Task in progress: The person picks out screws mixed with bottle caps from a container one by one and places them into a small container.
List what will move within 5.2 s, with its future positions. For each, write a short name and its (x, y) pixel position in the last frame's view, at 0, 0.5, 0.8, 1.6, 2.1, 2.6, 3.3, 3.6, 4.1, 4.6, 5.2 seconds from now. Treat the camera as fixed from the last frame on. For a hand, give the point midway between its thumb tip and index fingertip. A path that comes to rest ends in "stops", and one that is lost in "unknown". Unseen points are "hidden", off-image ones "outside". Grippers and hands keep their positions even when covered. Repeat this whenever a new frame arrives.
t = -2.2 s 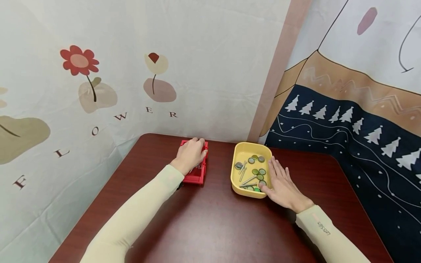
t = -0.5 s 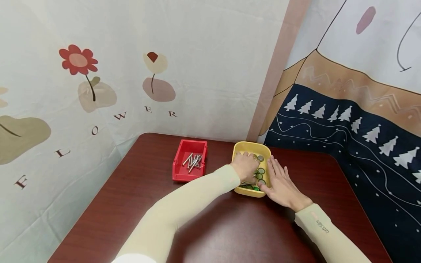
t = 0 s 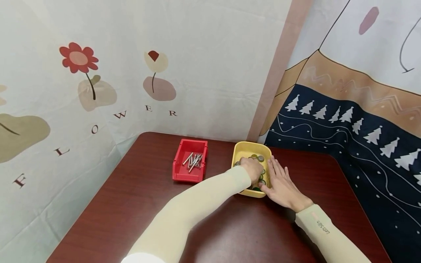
long silver screw: hidden hidden hidden (254, 170) (252, 165) (248, 162) (235, 163) (228, 162) (220, 160) (211, 158) (200, 153)
left hand: (251, 180) (247, 174) (247, 175) (248, 171) (249, 167) (244, 165) (233, 162) (227, 161) (219, 158) (211, 154) (198, 149)

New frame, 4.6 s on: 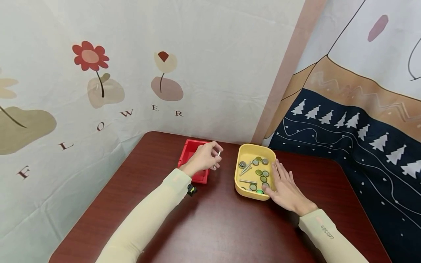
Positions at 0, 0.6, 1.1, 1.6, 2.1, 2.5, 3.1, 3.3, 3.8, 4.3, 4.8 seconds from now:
long silver screw: (216, 159) (206, 154) (199, 152) (197, 153) (197, 159) hidden hidden hidden hidden hidden hidden
left hand: (216, 155) (204, 150) (197, 149) (193, 150) (194, 149) (208, 148) (236, 159) (243, 163) (250, 173) stops

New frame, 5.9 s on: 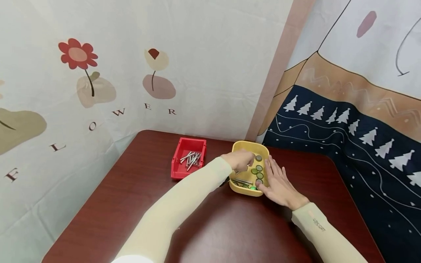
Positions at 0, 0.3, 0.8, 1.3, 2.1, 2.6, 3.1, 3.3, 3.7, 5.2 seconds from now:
long silver screw: (249, 165) (244, 165) (233, 164) (222, 160) (205, 154) (199, 152) (195, 150) (195, 150) (194, 153) hidden
left hand: (244, 167) (242, 166) (232, 164) (221, 158) (204, 151) (198, 147) (194, 147) (192, 147) (190, 148) (220, 152)

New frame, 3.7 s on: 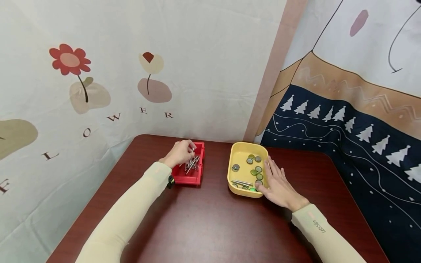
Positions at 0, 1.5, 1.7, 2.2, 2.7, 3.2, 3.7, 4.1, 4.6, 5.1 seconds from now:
long silver screw: (240, 184) (240, 184) (240, 184) (240, 184) (240, 184) hidden hidden hidden (251, 167) (249, 165)
left hand: (188, 151) (219, 154) (226, 156) (237, 162) (244, 172) (244, 178) (242, 174) (244, 173) (247, 169) (245, 167)

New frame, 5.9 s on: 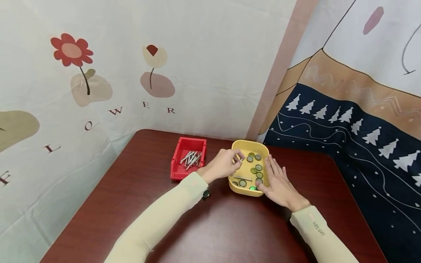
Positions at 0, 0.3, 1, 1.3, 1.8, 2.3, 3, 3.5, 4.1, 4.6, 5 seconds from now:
long silver screw: (239, 162) (233, 163) (222, 163) (215, 162) (209, 159) (204, 158) (196, 157) (195, 158) hidden hidden hidden
left hand: (237, 162) (233, 161) (221, 158) (215, 156) (208, 155) (203, 154) (194, 151) (191, 152) (201, 151) (219, 158) (231, 165)

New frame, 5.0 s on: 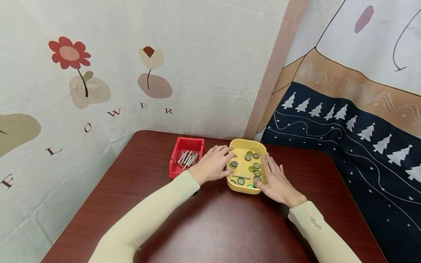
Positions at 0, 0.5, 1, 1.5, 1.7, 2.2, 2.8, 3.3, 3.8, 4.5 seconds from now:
long silver screw: (241, 177) (241, 177) hidden hidden hidden hidden (252, 170) (251, 167) (241, 164) (228, 164)
left hand: (229, 164) (240, 170) (243, 177) (243, 175) (243, 174) (243, 173) (245, 169) (247, 167) (241, 163) (227, 161)

